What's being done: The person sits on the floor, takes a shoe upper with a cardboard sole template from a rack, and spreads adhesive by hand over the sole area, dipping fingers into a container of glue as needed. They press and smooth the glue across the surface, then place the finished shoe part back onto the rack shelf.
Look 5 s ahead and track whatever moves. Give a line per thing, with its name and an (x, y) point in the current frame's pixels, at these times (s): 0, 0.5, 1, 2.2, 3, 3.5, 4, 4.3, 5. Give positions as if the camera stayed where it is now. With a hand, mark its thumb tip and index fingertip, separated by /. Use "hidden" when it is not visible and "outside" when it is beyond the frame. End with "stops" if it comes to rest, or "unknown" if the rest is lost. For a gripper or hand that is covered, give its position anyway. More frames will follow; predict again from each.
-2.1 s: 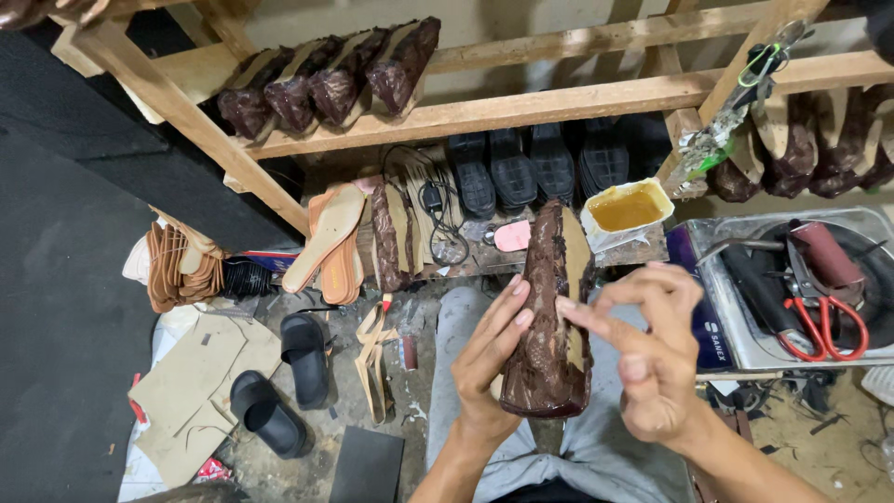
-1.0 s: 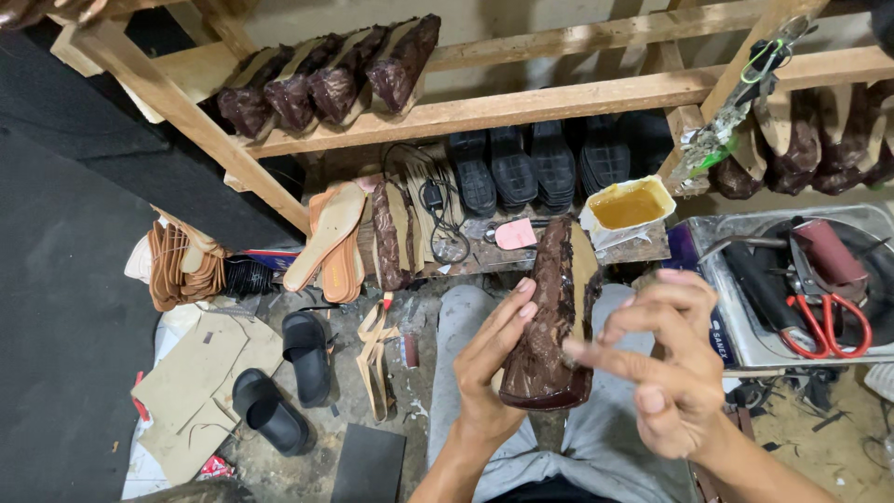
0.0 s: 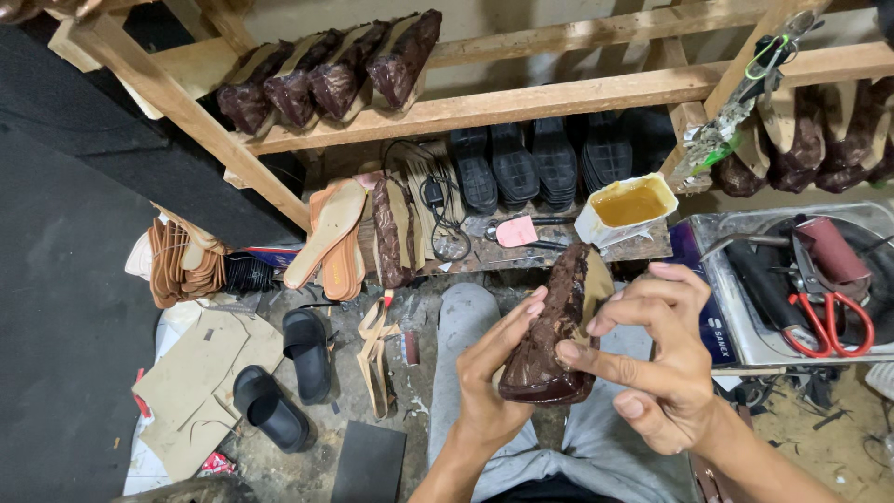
brown wedge shoe sole with tan underside: (556, 333) (555, 349) (562, 357) (542, 371) (544, 360) (540, 362) (536, 362) stops
left hand: (560, 360)/(537, 305) (558, 374)/(547, 310) (567, 390)/(555, 315) (472, 315)/(507, 295) (494, 308)/(518, 283) (494, 314)/(512, 286) (493, 315)/(512, 283) (493, 312)/(511, 283) (491, 313)/(516, 289)
right hand: (620, 397)/(567, 347) (617, 395)/(571, 337) (613, 392)/(571, 333) (617, 238)/(631, 221) (614, 292)/(602, 238) (556, 334)/(551, 262) (548, 336)/(546, 256) (545, 332)/(542, 259) (555, 339)/(547, 283)

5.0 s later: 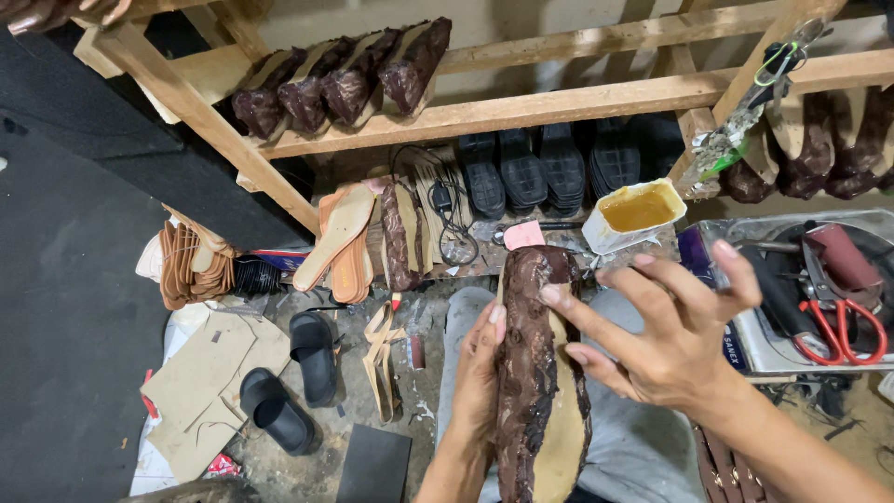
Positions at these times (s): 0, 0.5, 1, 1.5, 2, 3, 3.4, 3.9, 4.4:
brown wedge shoe sole with tan underside: (542, 370) (544, 376) (544, 378) (542, 373) (511, 367) (539, 363) (539, 371) stops
left hand: (500, 317)/(525, 294) (499, 320)/(522, 299) (509, 323)/(526, 297) (502, 322)/(528, 295) (474, 316)/(527, 314) (493, 328)/(514, 287) (503, 333)/(517, 290) stops
right hand: (564, 343)/(557, 288) (581, 341)/(559, 297) (580, 325)/(564, 280) (586, 313)/(565, 274) (640, 207)/(641, 185) (591, 351)/(556, 277) (588, 344)/(569, 276) (590, 368)/(562, 303) (587, 381)/(563, 319)

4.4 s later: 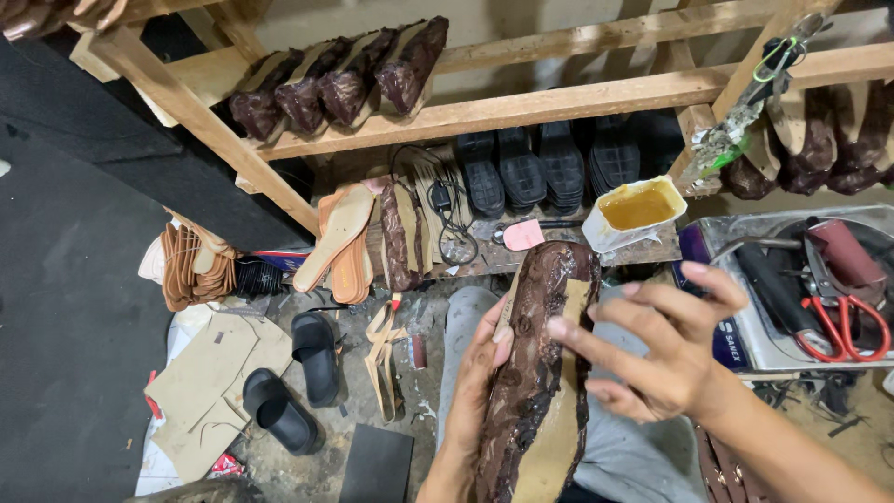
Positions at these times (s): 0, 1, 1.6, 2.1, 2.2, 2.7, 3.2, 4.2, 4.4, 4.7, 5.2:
brown wedge shoe sole with tan underside: (539, 372) (540, 373) (542, 374) (542, 375) (543, 376) (546, 378) (549, 378) (547, 373) (545, 369) (531, 359) (531, 352)
left hand: (495, 335)/(521, 294) (499, 334)/(522, 293) (508, 339)/(530, 296) (513, 339)/(530, 298) (513, 339)/(529, 299) (513, 344)/(528, 298) (520, 346)/(528, 299) (509, 333)/(540, 297) (506, 326)/(553, 307) (493, 322)/(547, 318) (492, 316)/(537, 295)
right hand: (586, 383)/(562, 320) (586, 398)/(560, 351) (599, 365)/(574, 321) (602, 364)/(577, 320) (601, 357)/(579, 316) (608, 341)/(583, 301) (620, 313)/(604, 279) (615, 313)/(593, 277) (613, 304)/(590, 276) (672, 203)/(660, 181) (656, 232)/(638, 218)

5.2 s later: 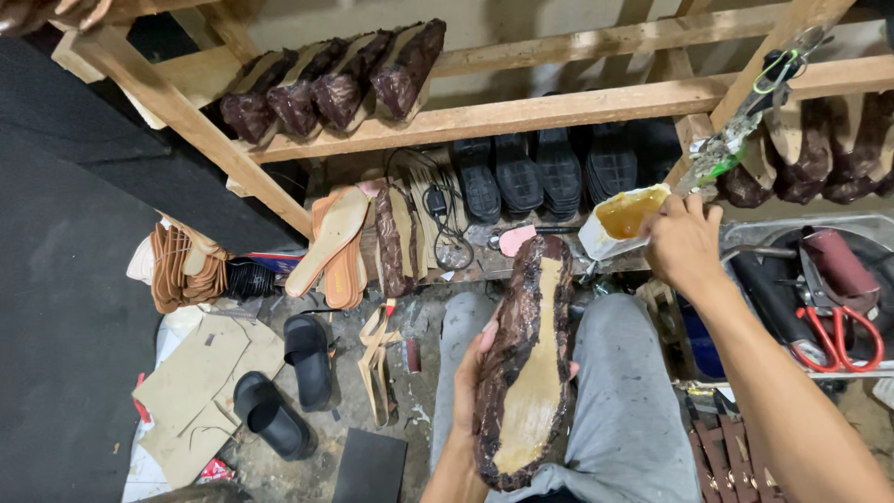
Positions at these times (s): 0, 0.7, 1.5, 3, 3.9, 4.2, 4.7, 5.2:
brown wedge shoe sole with tan underside: (527, 363) (544, 354) (542, 348) (535, 335) (548, 310) (573, 314) (561, 329) (558, 339)
left hand: (488, 326)/(533, 305) (505, 320)/(521, 278) (505, 317)/(518, 274) (495, 301)/(547, 298) (497, 314)/(503, 282) (512, 334)/(494, 290) (508, 351)/(495, 320) (496, 353)/(485, 329)
right hand: (652, 240)/(634, 225) (594, 374)/(563, 327) (569, 391)/(548, 348) (615, 357)/(556, 312) (686, 314)/(616, 287) (746, 310)/(654, 293) (574, 260)/(586, 198) (437, 274)/(386, 245)

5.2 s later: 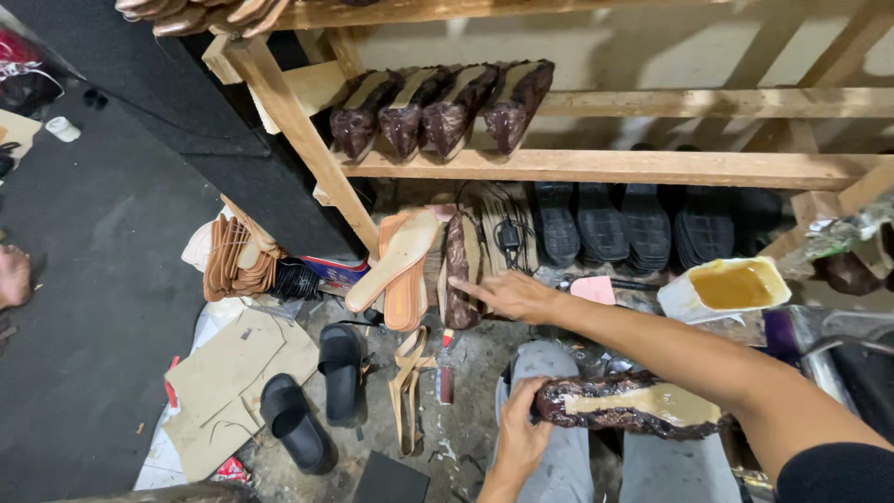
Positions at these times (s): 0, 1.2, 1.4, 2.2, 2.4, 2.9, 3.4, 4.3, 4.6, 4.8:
brown wedge shoe sole with tan underside: (629, 405) (621, 388) (620, 381) stops
narrow tan cardboard strip: hidden (658, 367) (637, 378) (626, 377) (625, 377) (631, 382) (619, 380) stops
left hand: (555, 408)/(549, 380) (514, 362)/(545, 346) (513, 361)/(544, 348) (557, 378)/(544, 353) stops
right hand: (498, 311)/(454, 275) (741, 390)/(805, 364) (715, 401)/(770, 373) (694, 392)/(748, 365) (692, 391)/(750, 363) (703, 398)/(748, 359) (662, 395)/(657, 341) (750, 317)/(745, 274) (752, 314)/(741, 291) (763, 329)/(743, 315)

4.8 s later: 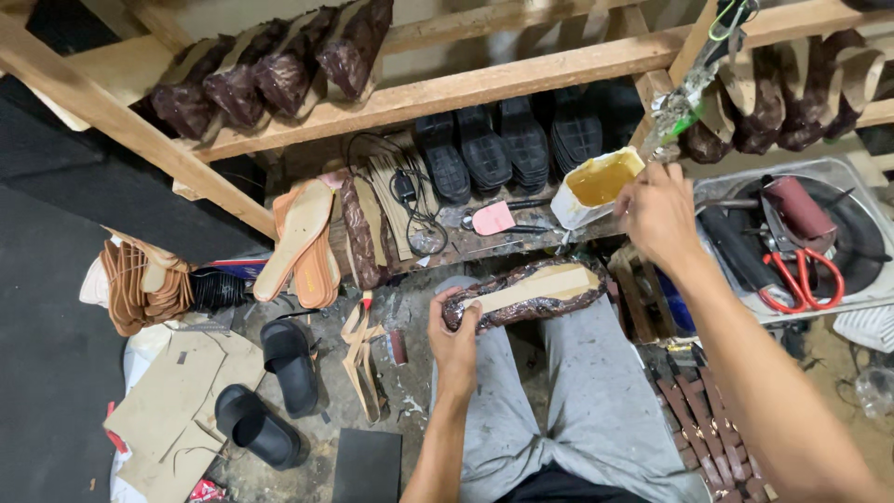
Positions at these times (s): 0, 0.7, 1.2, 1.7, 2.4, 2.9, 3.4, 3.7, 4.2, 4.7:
left hand: (474, 304)/(462, 290) (465, 303)/(464, 291) (440, 301)/(461, 290) (442, 299)/(462, 291) (440, 302)/(459, 291) (437, 300)/(457, 290) (436, 300)/(459, 290) (435, 302)/(458, 291) (433, 299)/(458, 288) (500, 336)/(477, 296)
right hand: (636, 212)/(618, 204) (542, 340)/(521, 295) (568, 326)/(541, 291) (597, 315)/(582, 269) (529, 341)/(496, 303) (608, 319)/(586, 277) (521, 342)/(496, 300) (515, 341)/(480, 308) (615, 313)/(587, 278) (640, 317)/(678, 284)

